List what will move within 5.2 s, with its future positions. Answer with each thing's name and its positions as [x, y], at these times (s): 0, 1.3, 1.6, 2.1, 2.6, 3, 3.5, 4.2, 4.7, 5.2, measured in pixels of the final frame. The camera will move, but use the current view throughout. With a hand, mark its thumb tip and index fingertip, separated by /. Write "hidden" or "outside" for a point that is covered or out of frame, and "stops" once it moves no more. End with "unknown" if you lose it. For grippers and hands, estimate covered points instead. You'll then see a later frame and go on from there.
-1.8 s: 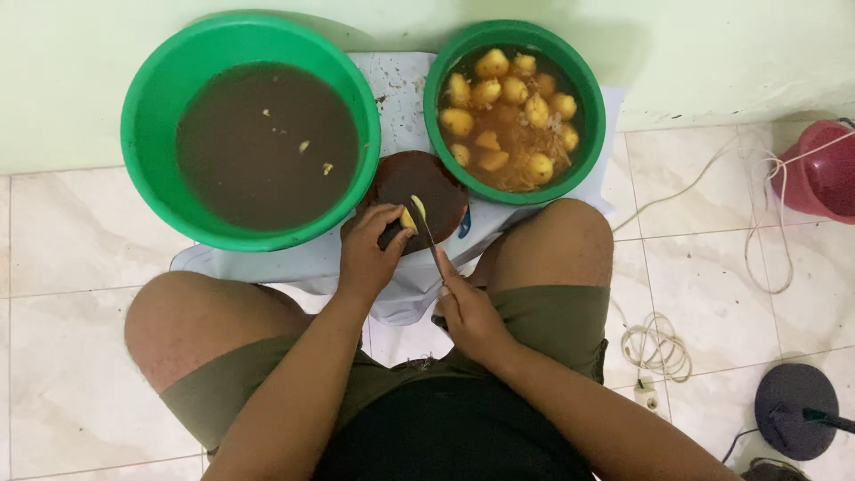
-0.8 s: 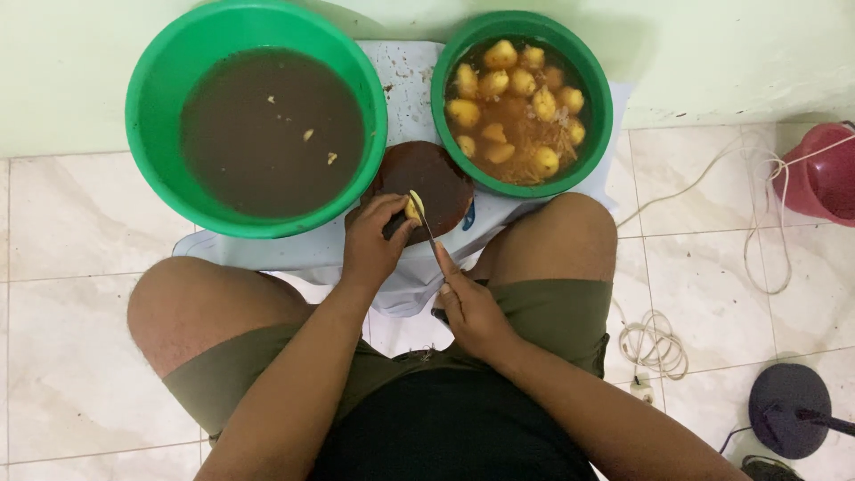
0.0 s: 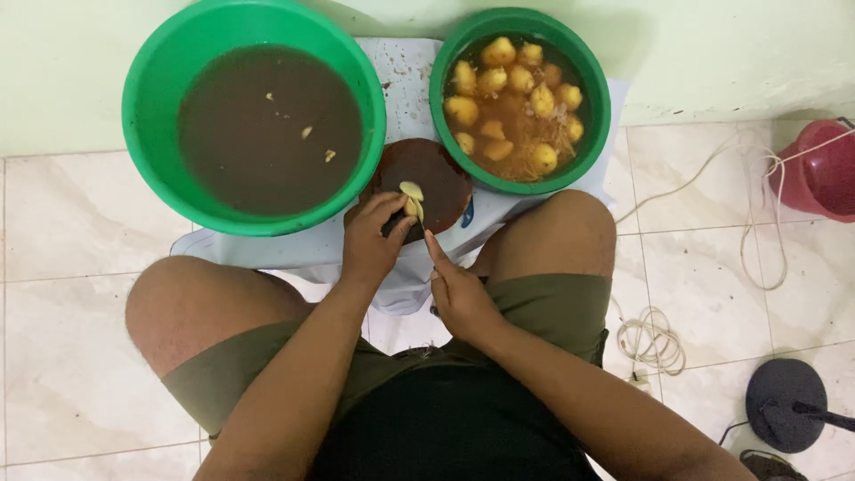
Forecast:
right hand: [438, 276]/[425, 233] [451, 283]/[440, 240] [448, 286]/[436, 242] [447, 287]/[433, 245] [445, 288]/[432, 243] [444, 288]/[432, 241] [443, 286]/[430, 241] [447, 291]/[436, 249] [446, 290]/[434, 247] [439, 287]/[427, 241]

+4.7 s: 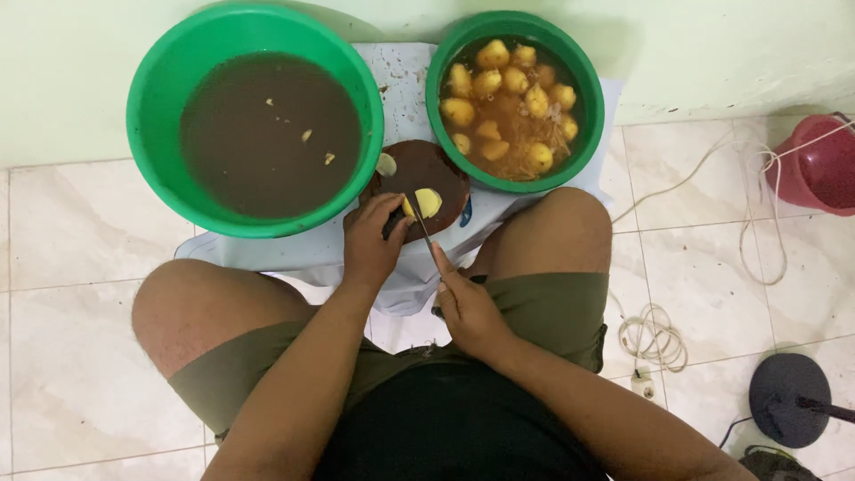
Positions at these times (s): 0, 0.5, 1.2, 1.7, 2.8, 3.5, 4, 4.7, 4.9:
right hand: [447, 289]/[434, 246] [440, 285]/[427, 241] [444, 290]/[431, 245] [446, 292]/[434, 247] [441, 290]/[429, 246] [439, 296]/[428, 251] [460, 282]/[450, 239] [455, 287]/[443, 243] [451, 285]/[436, 241]

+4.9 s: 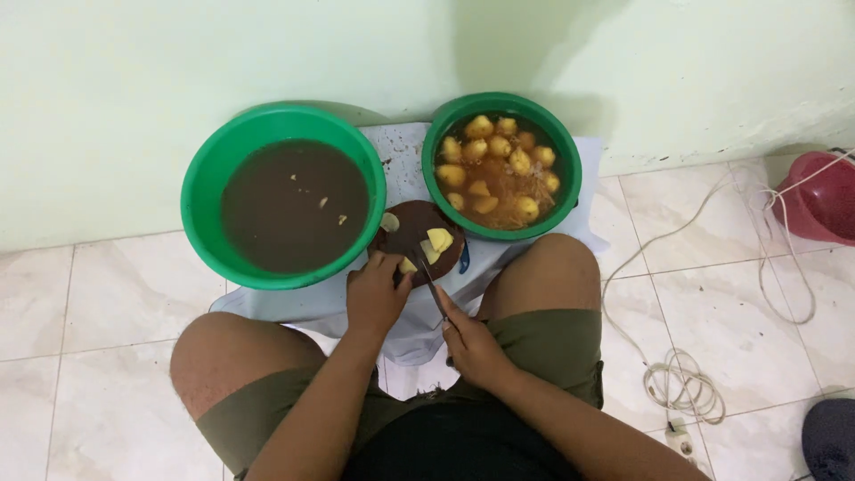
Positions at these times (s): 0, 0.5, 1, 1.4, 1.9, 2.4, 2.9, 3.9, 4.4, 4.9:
right hand: [449, 321]/[433, 281] [446, 327]/[428, 288] [448, 323]/[435, 283] [444, 330]/[429, 290] [445, 324]/[431, 285] [442, 327]/[426, 289] [444, 322]/[428, 283] [435, 333]/[425, 291] stops

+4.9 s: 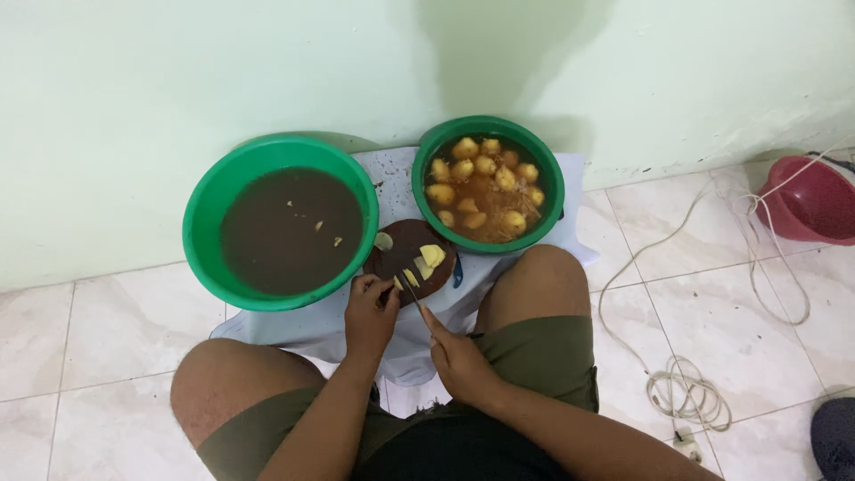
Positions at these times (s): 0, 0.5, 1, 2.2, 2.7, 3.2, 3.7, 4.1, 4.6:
kitchen knife: [418, 305] [412, 305] [412, 308] [475, 260] [477, 256] [473, 258] [446, 282] [430, 300] [426, 304]
left hand: [395, 294]/[390, 285] [394, 296]/[390, 287] [393, 294]/[389, 285] [444, 265]/[447, 248] [449, 275]/[448, 257] [438, 251]/[438, 243] [386, 286]/[379, 277] [403, 295]/[392, 282] [402, 295]/[395, 283]
right hand: [432, 347]/[422, 306] [429, 347]/[417, 306] [427, 348]/[415, 310] [488, 299]/[482, 259] [489, 292]/[481, 253] [488, 294]/[481, 257] [466, 319]/[448, 282] [456, 337]/[434, 302] [453, 341]/[432, 307]

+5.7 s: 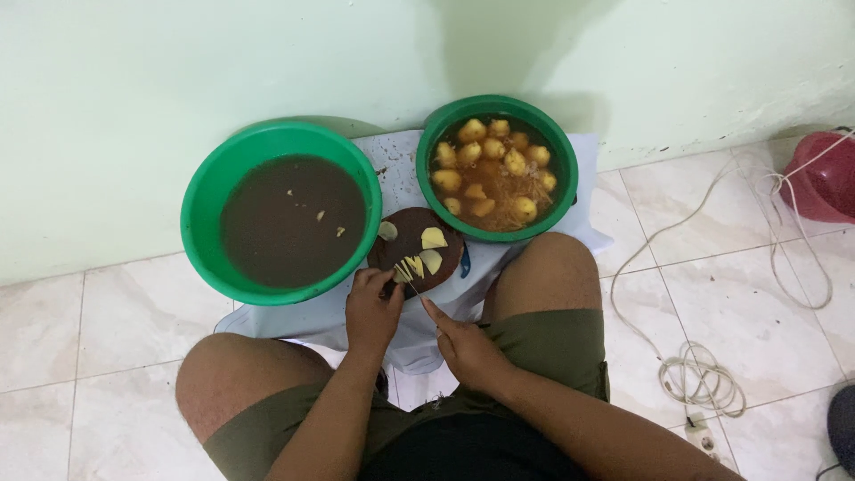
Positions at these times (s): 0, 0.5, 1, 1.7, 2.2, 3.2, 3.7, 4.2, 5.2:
kitchen knife: [419, 297] [419, 290] [415, 294] [414, 295] [413, 295] [416, 292] [451, 264] [467, 257] [465, 269]
thin potato slice: [432, 261] [432, 261] [432, 261] [432, 261] [432, 261] [432, 261] [434, 263] [441, 266] [417, 241]
left hand: [398, 288]/[392, 275] [397, 285]/[391, 276] [396, 285]/[388, 277] [392, 285]/[388, 277] [390, 285]/[386, 278] [390, 286]/[383, 283] [433, 269]/[427, 257] [437, 269]/[431, 247] [411, 252]/[405, 238]
right hand: [442, 336]/[423, 298] [441, 328]/[422, 291] [441, 334]/[419, 297] [440, 332]/[419, 296] [438, 330]/[416, 296] [438, 320]/[421, 287] [466, 296]/[455, 255] [479, 298]/[469, 259] [475, 297]/[467, 259]

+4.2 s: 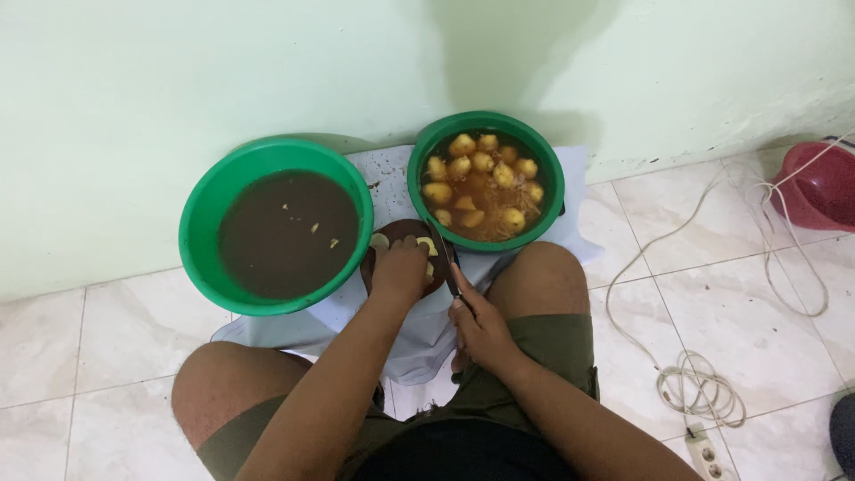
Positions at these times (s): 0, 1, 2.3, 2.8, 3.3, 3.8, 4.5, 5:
kitchen knife: [450, 262] [449, 273] [412, 293] [413, 290] [414, 292] [411, 284] [406, 279] [418, 287]
thin potato slice: [429, 271] [401, 247] [385, 277] [390, 276] [392, 273] stops
left hand: [425, 275]/[419, 253] [396, 258]/[390, 244] [392, 291]/[379, 276] [395, 288]/[382, 274] [392, 282]/[386, 267] stops
right hand: [463, 301]/[453, 264] [460, 301]/[452, 264] [436, 328]/[418, 295] [435, 325]/[418, 293] [437, 325]/[416, 292] [435, 318]/[413, 287] [430, 315]/[409, 284] [445, 318]/[424, 290]

